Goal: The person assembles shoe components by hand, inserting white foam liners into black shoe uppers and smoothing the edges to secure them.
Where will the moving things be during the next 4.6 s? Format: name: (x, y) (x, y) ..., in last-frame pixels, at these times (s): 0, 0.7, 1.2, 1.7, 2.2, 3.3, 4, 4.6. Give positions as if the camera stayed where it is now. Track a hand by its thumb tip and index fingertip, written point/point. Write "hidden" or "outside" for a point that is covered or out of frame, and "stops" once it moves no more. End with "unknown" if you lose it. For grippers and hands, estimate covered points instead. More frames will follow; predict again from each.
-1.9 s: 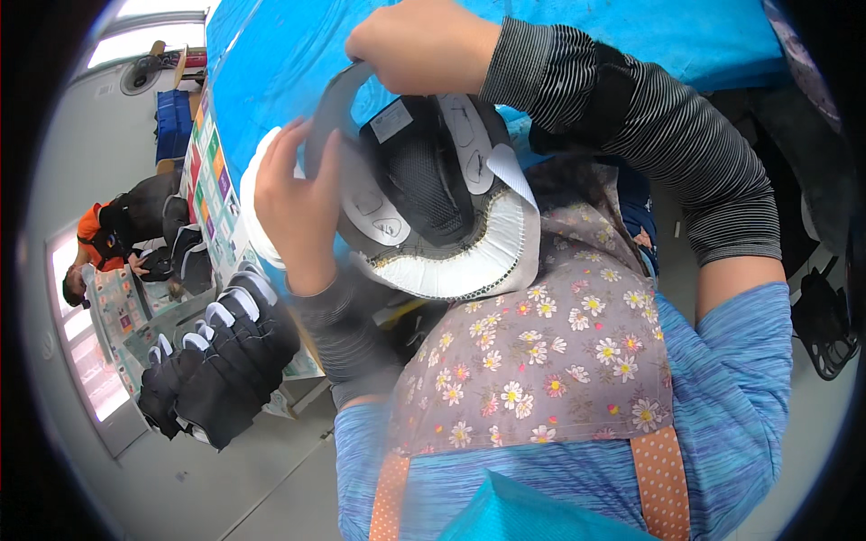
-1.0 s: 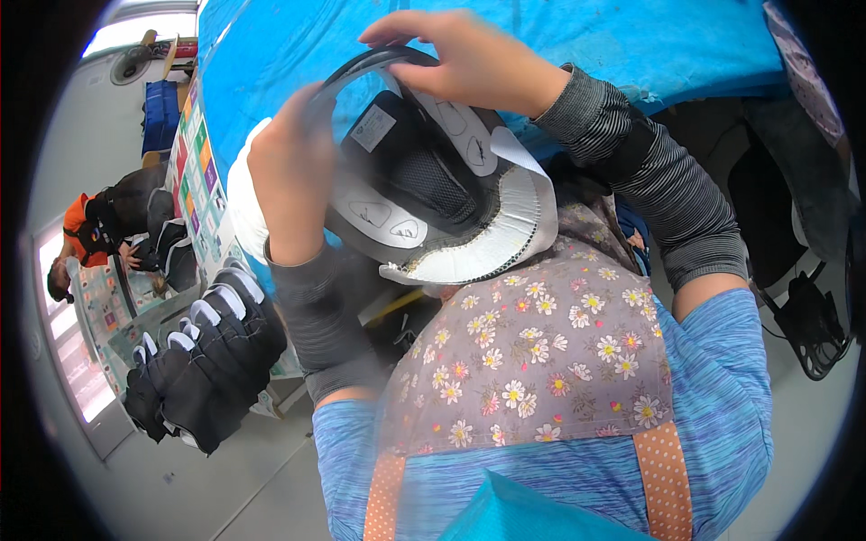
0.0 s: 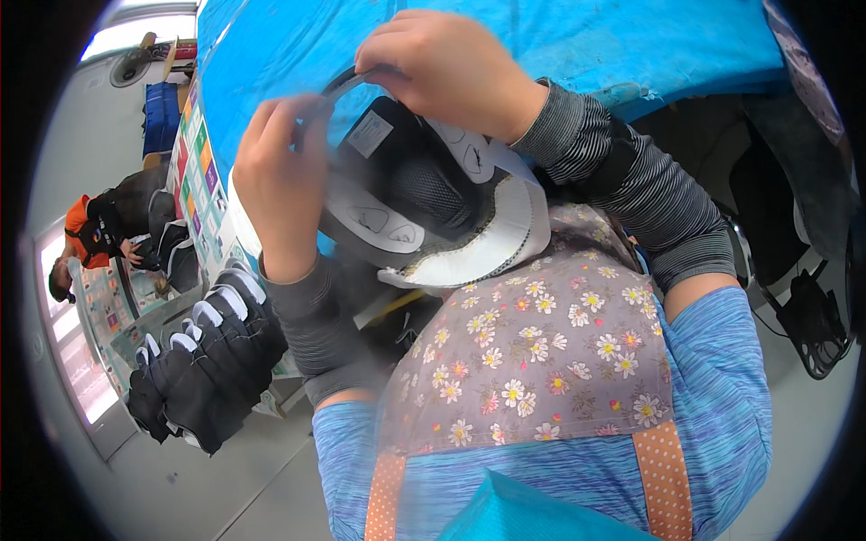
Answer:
black shoe upper with white trim: (426, 179) (438, 158) (443, 154) (413, 184) (393, 207) (394, 206) (397, 197) (417, 185)
left hand: (323, 114)/(315, 102) (391, 147)/(301, 91) (378, 138)/(329, 84) (323, 138)/(330, 112) (330, 138)/(340, 116) (332, 114)/(325, 105) (262, 180)/(263, 117) (328, 146)/(303, 102)
right hand: (377, 84)/(380, 75) (445, 45)/(452, 36) (449, 69)/(444, 41) (397, 115)/(377, 78) (397, 137)/(383, 97) (386, 99)/(392, 90) (411, 115)/(439, 98) (426, 140)/(437, 136)

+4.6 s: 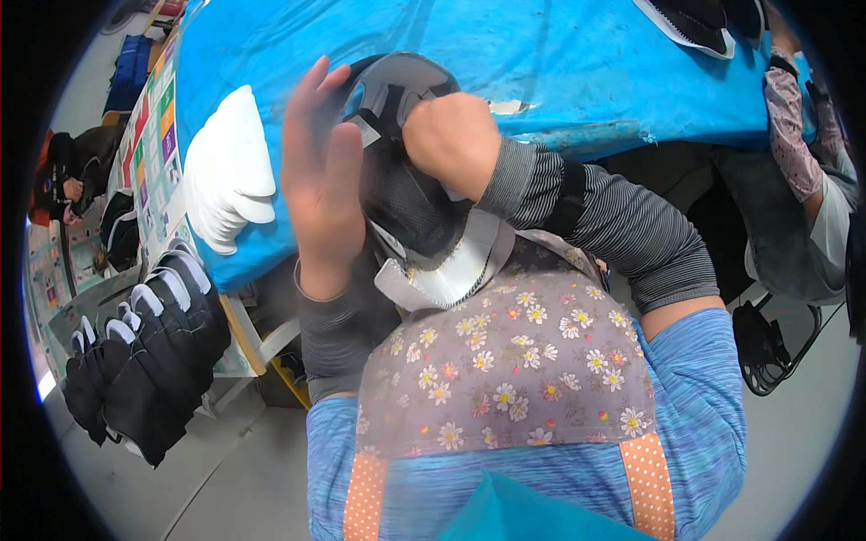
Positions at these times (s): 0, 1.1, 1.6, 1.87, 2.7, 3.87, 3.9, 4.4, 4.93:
black shoe upper with white trim: (413, 183) (402, 180) (405, 174) (402, 172) (404, 178) (404, 175) (404, 172) (399, 142) (399, 142)
left hand: (344, 119)/(321, 64) (298, 157)/(291, 106) (318, 156)/(301, 114) (307, 155)/(295, 113) (333, 163)/(306, 121) (325, 150)/(296, 110) (323, 152)/(291, 111) (312, 115)/(285, 94) (298, 122)/(292, 98)
right hand: (419, 137)/(430, 136) (449, 162)/(452, 156) (469, 64)/(470, 93) (508, 47)/(509, 87) (500, 68)/(496, 99) (417, 72)/(418, 62) (420, 68)/(421, 57) (459, 58)/(472, 52) (455, 62)/(463, 57)

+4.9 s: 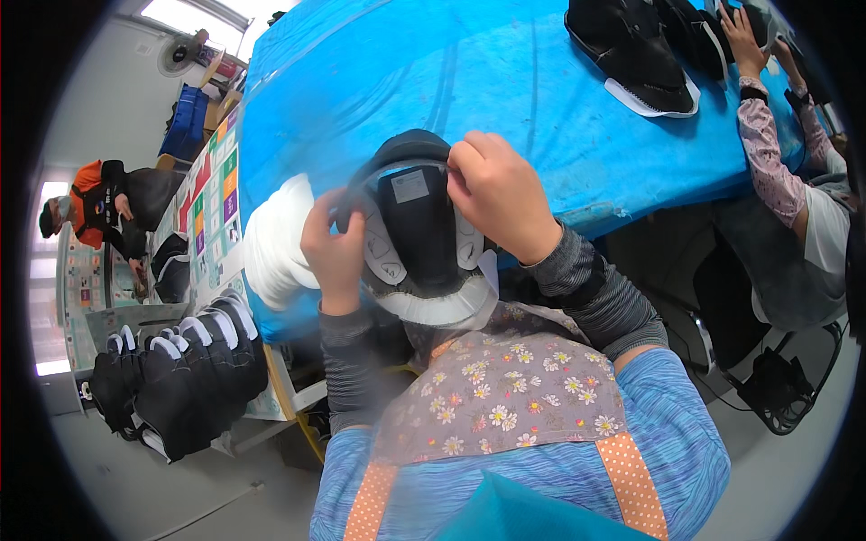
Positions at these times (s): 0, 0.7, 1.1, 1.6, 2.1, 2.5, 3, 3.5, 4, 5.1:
black shoe upper with white trim: (422, 230) (428, 228) (433, 223) (420, 174) (427, 193) (434, 194) (430, 223) (415, 217) (440, 229) (446, 226)
left hand: (350, 208)/(346, 189) (374, 211)/(370, 189) (376, 205)/(370, 179) (403, 177)/(393, 168) (399, 173)/(367, 146) (407, 185)/(389, 163) (357, 194)/(366, 172) (358, 208)/(358, 189) (375, 188)/(366, 178) (399, 199)/(411, 182)
right hand: (458, 172)/(462, 168) (456, 177)/(447, 156) (477, 171)/(482, 165) (424, 172)/(443, 159) (447, 157)/(460, 148) (430, 197)/(451, 178) (521, 125)/(482, 133) (533, 136)/(503, 182) (488, 160)/(485, 173) (485, 166)/(481, 169)

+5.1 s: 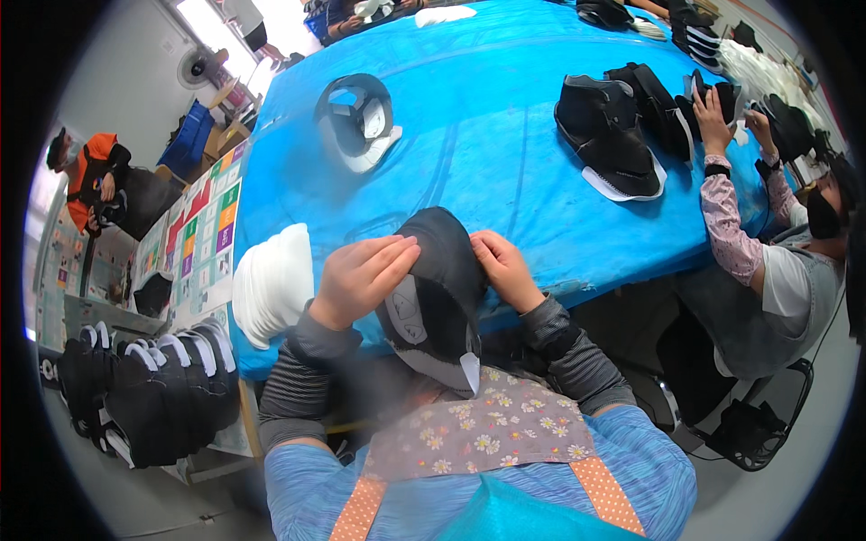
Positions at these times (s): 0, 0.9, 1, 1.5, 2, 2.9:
black shoe upper with white trim: (436, 291) (434, 291) (435, 291) (425, 291) (408, 296) (291, 359)
left hand: (400, 262)/(414, 248) (422, 275)/(433, 258) (424, 277)/(433, 255) (374, 267)/(379, 248) (357, 282)/(357, 264) (277, 381)/(246, 369)
right hand: (473, 242)/(468, 244) (472, 243)/(467, 245) (471, 244)/(466, 246) (470, 246)/(465, 245) (472, 258)/(456, 260) (319, 327)/(298, 293)

